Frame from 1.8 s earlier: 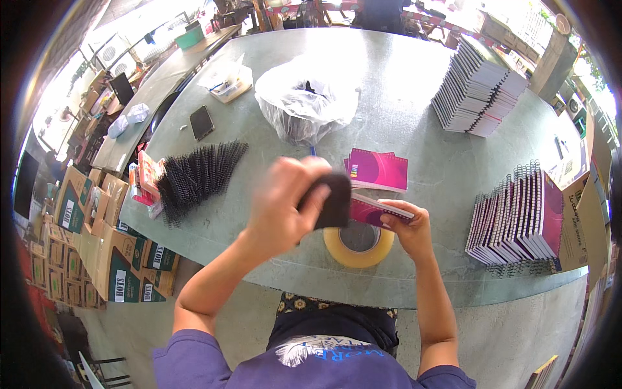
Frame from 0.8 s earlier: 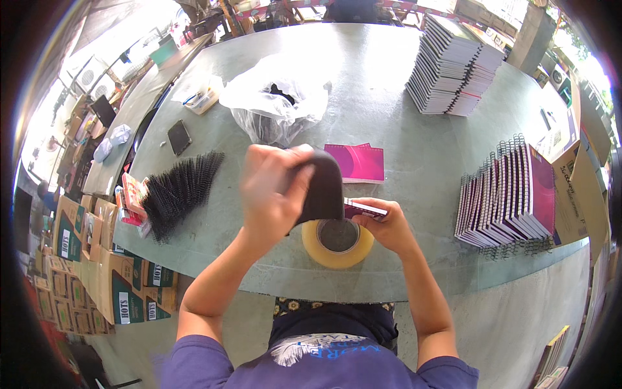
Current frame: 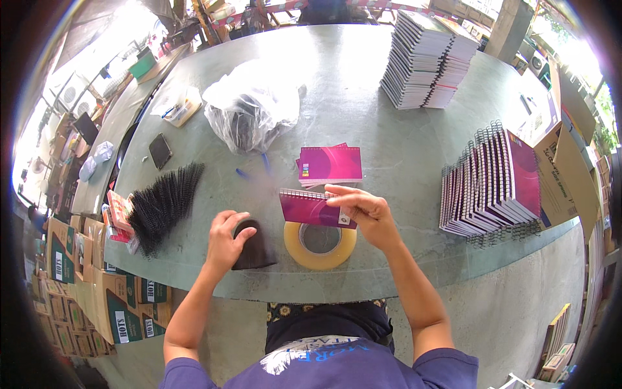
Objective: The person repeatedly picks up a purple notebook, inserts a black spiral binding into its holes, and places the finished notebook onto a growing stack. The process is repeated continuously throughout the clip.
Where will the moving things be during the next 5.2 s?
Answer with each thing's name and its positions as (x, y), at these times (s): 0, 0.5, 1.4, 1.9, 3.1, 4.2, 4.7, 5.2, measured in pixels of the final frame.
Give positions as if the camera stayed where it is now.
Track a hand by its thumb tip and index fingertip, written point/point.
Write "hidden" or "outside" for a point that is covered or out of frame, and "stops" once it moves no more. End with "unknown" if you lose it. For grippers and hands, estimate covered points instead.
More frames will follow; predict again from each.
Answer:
purple notebook: (317, 209) (322, 213) (533, 162) (526, 167) stops
purple notebook: (330, 163) (330, 163) (330, 163) (334, 164) (329, 205) (331, 210) (322, 215) (327, 204)
black spiral coil: (311, 195) (320, 207) (442, 177) (508, 159) (512, 163) stops
black spiral coil: hidden hidden hidden hidden hidden (278, 209) (262, 210) (262, 202)
left hand: (250, 227)/(247, 213) (351, 220)/(359, 210) (323, 187)/(308, 148) (307, 175)/(312, 169) (203, 178)/(197, 171) (283, 204)/(283, 199) (278, 215)/(275, 201) (249, 246)/(241, 218)
right hand: (341, 207)/(332, 194) (351, 221)/(346, 217) (518, 200)/(529, 175) (508, 197)/(513, 179) (321, 205)/(319, 193) (310, 210)/(306, 203) (298, 207)/(297, 197) (335, 206)/(335, 199)

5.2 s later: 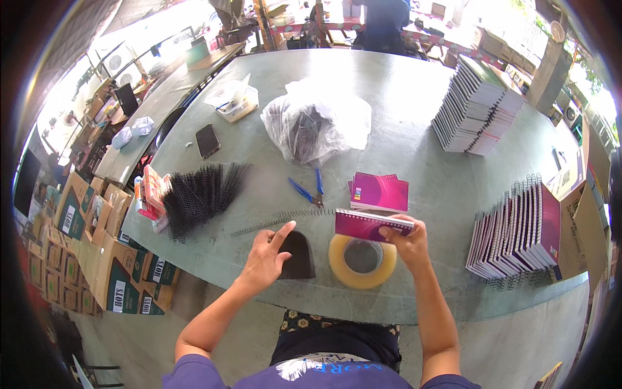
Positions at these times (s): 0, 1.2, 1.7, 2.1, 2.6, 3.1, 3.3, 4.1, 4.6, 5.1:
black rubber pad: (295, 256) (351, 210) (373, 265) (290, 258) stops
purple notebook: (372, 227) (376, 236) (366, 233) (356, 230) (377, 241) (367, 232) (368, 234) (378, 214) (557, 228) (553, 223)
black spiral coil: (311, 213) (371, 231) (357, 224) (345, 218) (372, 230) (363, 223) (365, 226) (384, 210) (546, 216) (542, 216)
left hand: (289, 253)/(288, 224) (357, 217)/(365, 197) (372, 239)/(384, 220) (296, 242)/(297, 227) (372, 240)/(371, 228) (394, 245)/(399, 234) (400, 245)/(404, 237) (377, 240)/(375, 225) (390, 253)/(390, 238) (363, 206)/(363, 200)
right hand: (380, 230)/(381, 224) (374, 244)/(373, 224) (368, 253)/(363, 242) (372, 236)/(371, 221) (391, 243)/(389, 227) (393, 249)/(394, 242) (394, 251)/(396, 243) (423, 238)/(436, 222) (570, 216)/(574, 202) (582, 226)/(592, 207)

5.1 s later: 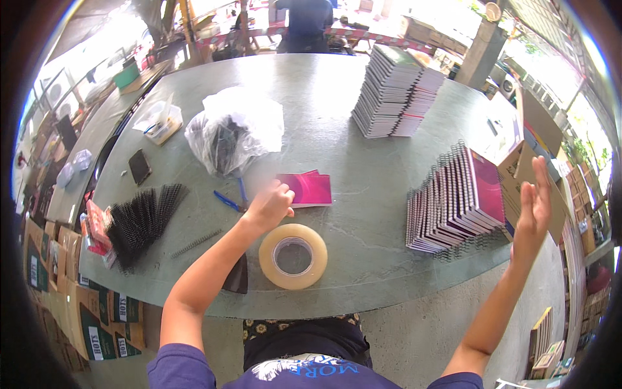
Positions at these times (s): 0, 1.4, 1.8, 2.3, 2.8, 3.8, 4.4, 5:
black rubber pad: (236, 275) (236, 275) (236, 275) (236, 275) (236, 275) (259, 233) (265, 229) (285, 230)
purple notebook: (304, 190) (302, 231) (299, 236) (293, 231) (295, 233) (298, 231) (304, 225) (307, 227)
black spiral coil: (197, 243) (250, 240) (249, 239) (244, 230) (243, 212) (242, 228) (271, 226) (301, 223)
left hand: (288, 207)/(287, 201) (260, 241)/(256, 236) (260, 240)/(254, 238) (252, 239)/(249, 225) (289, 282)/(290, 277) (249, 223)/(255, 208) (254, 217)/(253, 198) (273, 216)/(269, 199)
right hand: (521, 180)/(531, 161) (281, 230)/(280, 226) (275, 234)/(279, 232) (265, 231)/(269, 223) (310, 233)/(307, 219) (304, 233)/(299, 220) stops

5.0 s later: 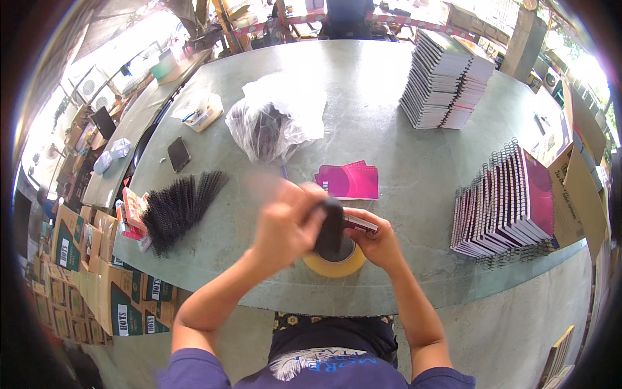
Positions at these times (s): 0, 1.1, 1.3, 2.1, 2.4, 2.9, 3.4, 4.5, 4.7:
black rubber pad: (328, 228) (262, 278) (262, 278) (262, 278) (258, 270) (322, 215) (341, 253) (266, 261) (266, 261)
purple notebook: (352, 223) (345, 227) (343, 225) (346, 225) (331, 218) (346, 220) (333, 210) (338, 223) (336, 225)
black spiral coil: (346, 219) (327, 216) (328, 212) (318, 209) (315, 208) (342, 214) (329, 203) (335, 215) (332, 217)
left hand: (316, 210)/(313, 192) (337, 225)/(331, 213) (335, 224)/(330, 213) (338, 236)/(331, 219) (266, 256)/(262, 238) (319, 201)/(319, 186) (337, 227)/(337, 215) (375, 233)/(376, 222) (370, 234)/(375, 227)
right hand: (346, 230)/(343, 214) (355, 228)/(352, 216) (355, 227)/(350, 215) (353, 227)/(348, 215) (349, 222)/(346, 211) (350, 227)/(348, 213) (351, 225)/(343, 209) (371, 232)/(371, 223) (373, 231)/(371, 223)

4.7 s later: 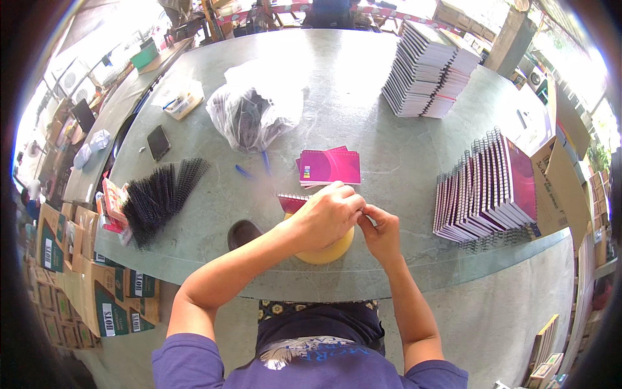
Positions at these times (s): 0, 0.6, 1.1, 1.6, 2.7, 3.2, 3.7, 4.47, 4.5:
black rubber pad: (243, 235) (243, 235) (243, 235) (243, 235) (243, 235) (243, 235) (243, 235) (278, 223) (282, 235)
purple notebook: (319, 209) (455, 197) (519, 169) (522, 178) stops
purple notebook: (330, 166) (330, 166) (330, 166) (330, 160) (330, 209) stops
black spiral coil: (315, 201) (413, 180) (500, 161) (507, 169) stops
black spiral coil: hidden hidden hidden hidden (253, 193) (288, 208) (282, 202) (290, 194) (284, 195)
left hand: (354, 218)/(358, 211) (311, 171)/(309, 147) (316, 176)/(319, 168) (313, 175)/(315, 169) (256, 197)/(255, 190) (295, 211)/(292, 217) (289, 207)/(284, 194) (273, 209)/(279, 192) (275, 210)/(281, 192)
right hand: (356, 216)/(354, 208) (431, 205)/(431, 176) (498, 196)/(507, 171) (386, 199)/(388, 184) (313, 206)/(313, 195) (314, 205)/(310, 196) (308, 205)/(304, 198) (336, 214)/(333, 199) (337, 214)/(333, 199)

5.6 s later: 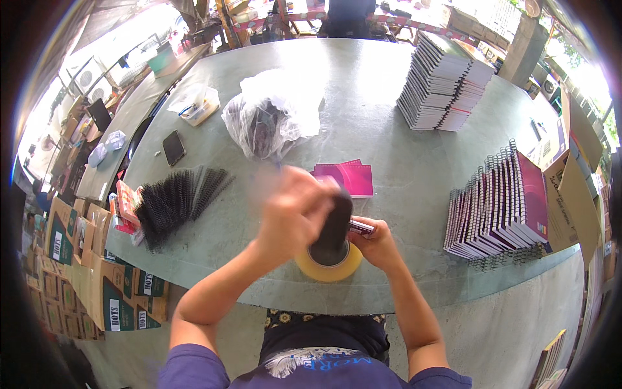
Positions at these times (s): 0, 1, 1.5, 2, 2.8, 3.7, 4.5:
black rubber pad: (331, 227) (266, 262) stops
purple notebook: (354, 225) (330, 227) (327, 231) (562, 208) (536, 193) (540, 197) (540, 197)
purple notebook: (346, 179) (346, 179) (346, 179) (346, 179) (346, 179) (378, 191) (336, 221)
black spiral coil: (352, 221) (328, 221) (324, 221) (561, 189) (520, 179) (527, 191) (527, 191)
left hand: (329, 211)/(336, 198) (355, 236)/(361, 225) (365, 243)/(366, 236) (370, 225)/(364, 186) (529, 240)/(541, 211) (333, 209)/(339, 201) (237, 203)/(239, 195)
right hand: (346, 234)/(341, 218) (356, 239)/(352, 233) (357, 239)/(355, 230) (541, 233)/(555, 208) (551, 228)/(549, 201) (396, 199)/(394, 185) (333, 220)/(331, 215)

